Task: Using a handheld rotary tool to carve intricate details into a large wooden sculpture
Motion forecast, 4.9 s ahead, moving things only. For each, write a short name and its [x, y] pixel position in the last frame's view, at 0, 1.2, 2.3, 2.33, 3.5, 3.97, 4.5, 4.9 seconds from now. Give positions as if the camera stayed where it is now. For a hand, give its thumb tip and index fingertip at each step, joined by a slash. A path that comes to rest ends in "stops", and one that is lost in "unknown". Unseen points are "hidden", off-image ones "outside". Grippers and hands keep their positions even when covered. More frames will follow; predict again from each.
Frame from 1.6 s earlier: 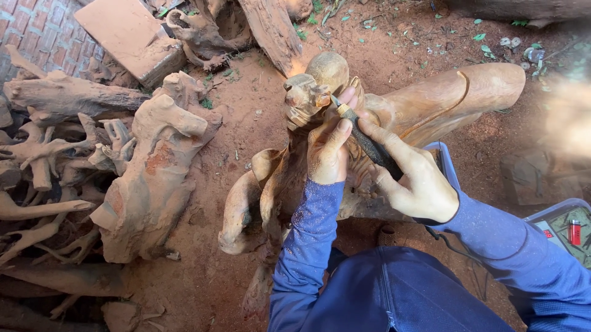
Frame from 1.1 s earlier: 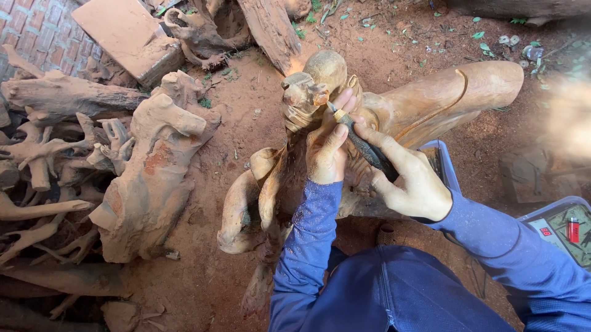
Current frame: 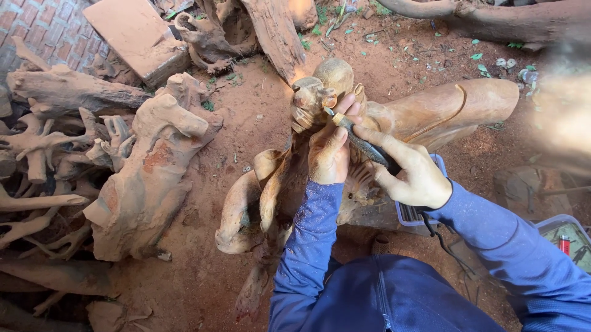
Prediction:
black handheld rotary carving tool: [366, 148] [322, 153] [333, 165] [336, 163] [329, 151] [333, 150] [340, 137] [349, 135]
left hand: [343, 130]/[351, 109] [307, 130]/[320, 119] [319, 145]/[332, 136] [323, 146]/[335, 135] [310, 133]/[328, 118] [313, 133]/[330, 117] [318, 126]/[331, 122] [330, 128]/[338, 119]
right hand: [372, 163]/[356, 129] [321, 166]/[313, 135] [332, 178]/[328, 149] [337, 177]/[331, 149] [338, 171]/[325, 135] [343, 169]/[329, 134] [362, 155]/[334, 125] [369, 153]/[339, 125]

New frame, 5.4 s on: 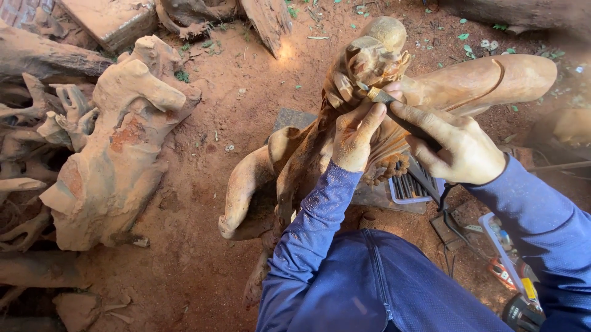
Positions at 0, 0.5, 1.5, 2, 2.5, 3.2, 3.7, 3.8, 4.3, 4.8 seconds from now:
black handheld rotary carving tool: [403, 118] [402, 122] [347, 125] [342, 129] [355, 132] [387, 137] [384, 135] [384, 134] [390, 137] [395, 136]
left hand: [384, 105]/[394, 89] [381, 106]/[394, 96] [351, 105]/[360, 99] [346, 104]/[359, 98] [364, 104]/[376, 101] [386, 109]/[401, 102] [392, 103]/[404, 95] [391, 102]/[405, 97] [420, 100]/[423, 106] [393, 107]/[402, 98]
right hand: [422, 140]/[398, 104] [413, 140]/[393, 106] [342, 149]/[356, 105] [335, 147]/[353, 103] [345, 155]/[370, 110] [374, 152]/[388, 110] [367, 151]/[387, 107] [366, 150]/[387, 105] [371, 146]/[395, 103] [382, 146]/[392, 112]

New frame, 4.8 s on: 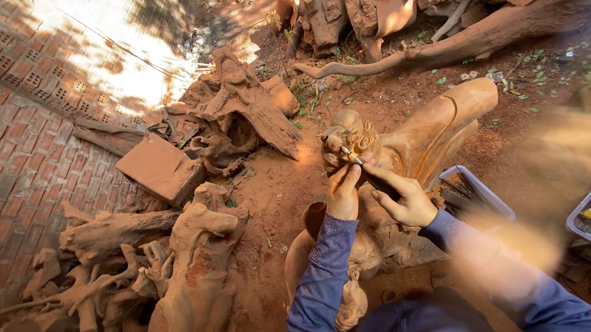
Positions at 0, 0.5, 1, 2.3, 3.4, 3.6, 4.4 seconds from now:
black handheld rotary carving tool: [376, 179] [382, 174] [386, 167] [371, 177] [355, 183] [366, 190] [396, 143]
left hand: [362, 162]/[366, 154] [363, 158]/[370, 147] [364, 155]/[367, 141] [368, 154]/[375, 160] [365, 156]/[370, 167] [371, 164]/[377, 174] [386, 147]/[377, 138]
right hand: [373, 190]/[365, 165] [383, 185]/[371, 161] [390, 177]/[371, 149] [362, 201]/[366, 160] [346, 199]/[368, 161] [361, 210]/[373, 172] [404, 148]/[397, 141]

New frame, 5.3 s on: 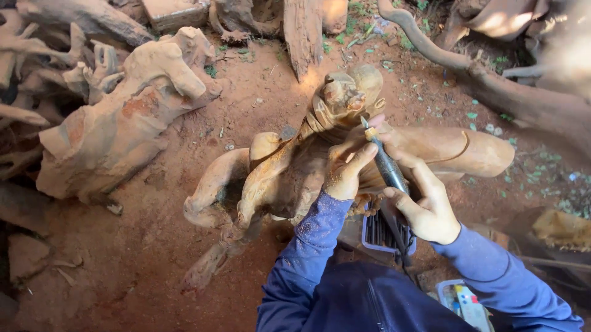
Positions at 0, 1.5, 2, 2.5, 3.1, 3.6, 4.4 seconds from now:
black handheld rotary carving tool: [387, 166] [356, 159] [348, 160] [346, 158] [348, 159] [351, 158] [354, 153]
left hand: [375, 144]/[385, 131] [353, 127]/[363, 128] [348, 128]/[359, 131] [347, 130]/[358, 133] [347, 134]/[359, 139] [349, 131]/[369, 123] [353, 130]/[368, 117]
right hand: [391, 186]/[391, 152] [350, 184]/[363, 138] [341, 182]/[356, 139] [337, 181]/[356, 138] [338, 180]/[357, 137] [342, 179]/[360, 134] [345, 174]/[358, 125]

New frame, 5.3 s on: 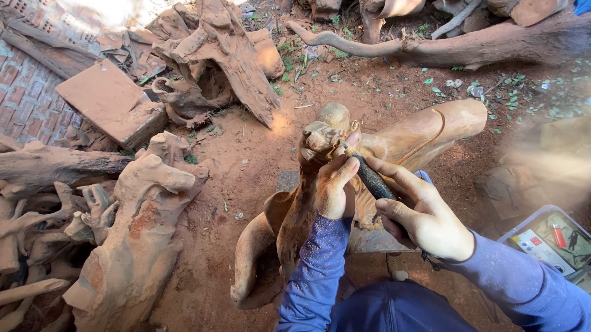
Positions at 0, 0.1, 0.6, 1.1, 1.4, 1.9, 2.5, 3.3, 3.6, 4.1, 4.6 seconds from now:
black handheld rotary carving tool: [371, 179] [371, 178] [372, 182] [372, 184] [371, 185] [374, 185] [382, 184] [388, 171] [393, 167] [398, 162] [396, 159]
left hand: [357, 156]/[359, 144] [357, 157]/[359, 152] [353, 161]/[355, 140] [354, 164]/[355, 140] [351, 166]/[351, 139] [358, 166]/[360, 143] [368, 164]/[366, 143] [366, 156]/[357, 134] [374, 154]/[364, 135] [380, 146]/[374, 135] [375, 149]/[368, 138]
right hand: [380, 201]/[364, 160] [381, 202]/[365, 161] [381, 204]/[364, 164] [381, 205]/[365, 165] [381, 207]/[365, 166] [383, 204]/[368, 165] [390, 201]/[376, 166] [402, 190]/[380, 157] [407, 185]/[383, 153] [414, 177]/[386, 148] [414, 171]/[384, 145]

